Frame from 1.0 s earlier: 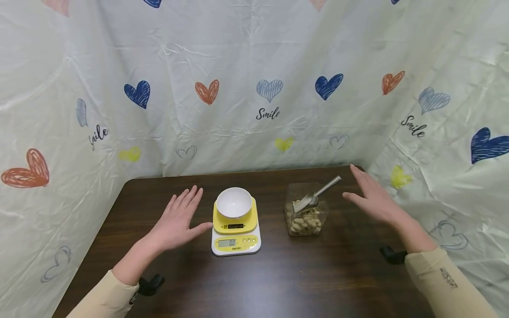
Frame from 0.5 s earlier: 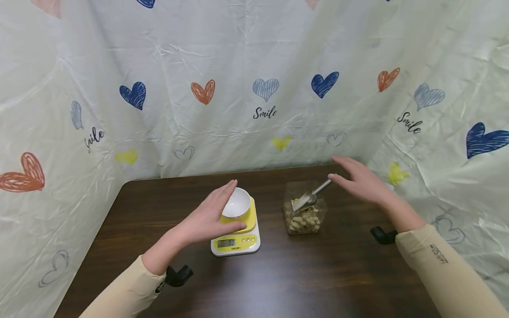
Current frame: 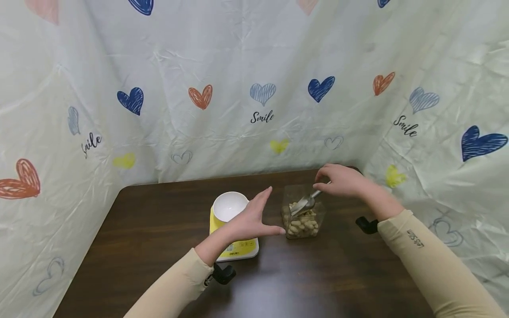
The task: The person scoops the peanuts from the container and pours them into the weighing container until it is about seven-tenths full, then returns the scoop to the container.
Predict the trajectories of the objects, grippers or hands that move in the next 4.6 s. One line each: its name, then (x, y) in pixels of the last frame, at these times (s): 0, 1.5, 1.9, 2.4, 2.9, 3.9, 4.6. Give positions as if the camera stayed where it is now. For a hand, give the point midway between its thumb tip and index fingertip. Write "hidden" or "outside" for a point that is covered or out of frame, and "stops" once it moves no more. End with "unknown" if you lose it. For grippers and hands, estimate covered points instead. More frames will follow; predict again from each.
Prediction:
metal scoop: (307, 201) (310, 192) (307, 190) (308, 194) (309, 200) stops
left hand: (285, 207) (302, 199) stops
right hand: (322, 186) (322, 187) (319, 183) (319, 190) stops

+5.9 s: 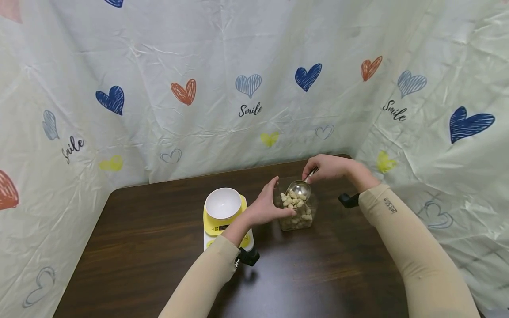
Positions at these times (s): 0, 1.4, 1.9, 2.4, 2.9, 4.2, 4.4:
scoopful of peanuts: (291, 200) (291, 198) (293, 200) (293, 195) (296, 192) (296, 184) (293, 182)
left hand: (294, 193) (293, 193) (293, 193) (293, 193) (293, 193) (260, 195) (236, 198)
right hand: (312, 181) (312, 178) (312, 180) (315, 176) stops

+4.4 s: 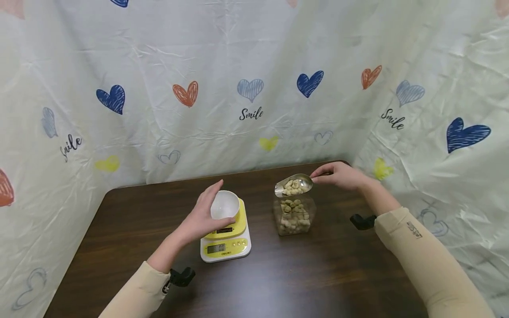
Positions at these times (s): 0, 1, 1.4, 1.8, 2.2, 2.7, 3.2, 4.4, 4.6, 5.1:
metal scoop: (301, 184) (252, 188) (243, 190) (245, 189) (245, 186) (246, 184) (258, 180) (307, 182) (305, 186) (299, 190)
scoopful of peanuts: (293, 186) (246, 192) (237, 194) (234, 197) (219, 212) stops
left hand: (236, 201) (221, 206) (223, 207) (223, 207) (223, 207) (222, 207) (221, 202) (283, 200) (288, 198) (290, 198)
right hand: (318, 179) (270, 184) (260, 185) (260, 183) (261, 181) (261, 179) (275, 174) (325, 175) (322, 179) (313, 182)

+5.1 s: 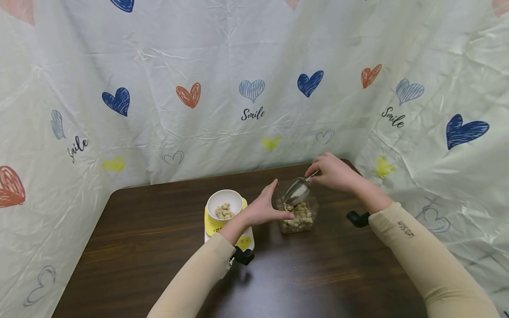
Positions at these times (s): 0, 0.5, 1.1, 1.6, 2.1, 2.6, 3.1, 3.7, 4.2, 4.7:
metal scoop: (301, 188) (299, 191) (298, 199) (300, 195) (299, 198) (302, 194) (302, 193) stops
right hand: (315, 180) (311, 185) (310, 194) (312, 186) (312, 191) (315, 185) (315, 184) (315, 187) (316, 183) (314, 182)

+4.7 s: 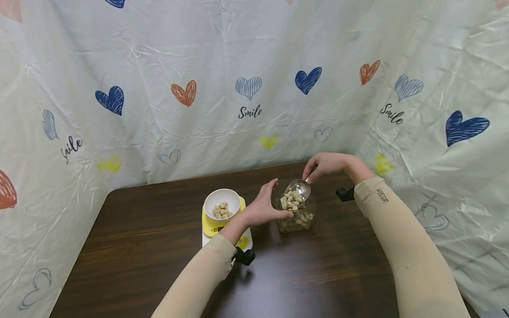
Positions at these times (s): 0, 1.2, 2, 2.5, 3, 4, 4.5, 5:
metal scoop: (300, 188) (301, 187) (305, 184) (309, 184) (310, 182) (308, 181) (294, 177) (265, 183)
scoopful of peanuts: (291, 200) (292, 199) (294, 195) (297, 195) (298, 192) (294, 187) (278, 183) (250, 190)
right hand: (313, 180) (315, 180) (319, 175) (325, 175) (326, 175) (326, 175) (312, 172) (284, 178)

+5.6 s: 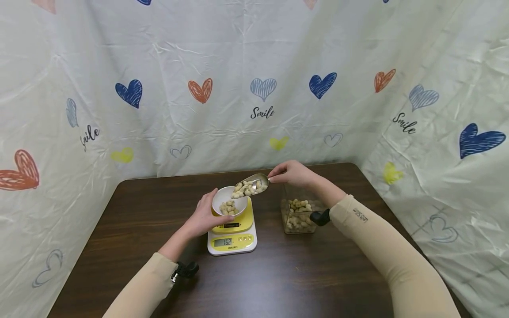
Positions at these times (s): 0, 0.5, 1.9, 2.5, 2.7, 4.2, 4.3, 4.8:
metal scoop: (257, 184) (252, 184) (293, 171) (316, 179) (315, 185) (304, 198) stops
scoopful of peanuts: (247, 188) (241, 194) (231, 205) stops
left hand: (231, 203) (232, 203) (253, 195) (287, 196) (295, 195) (300, 196) stops
right hand: (276, 179) (267, 179) (313, 166) (334, 172) (331, 179) (316, 193) stops

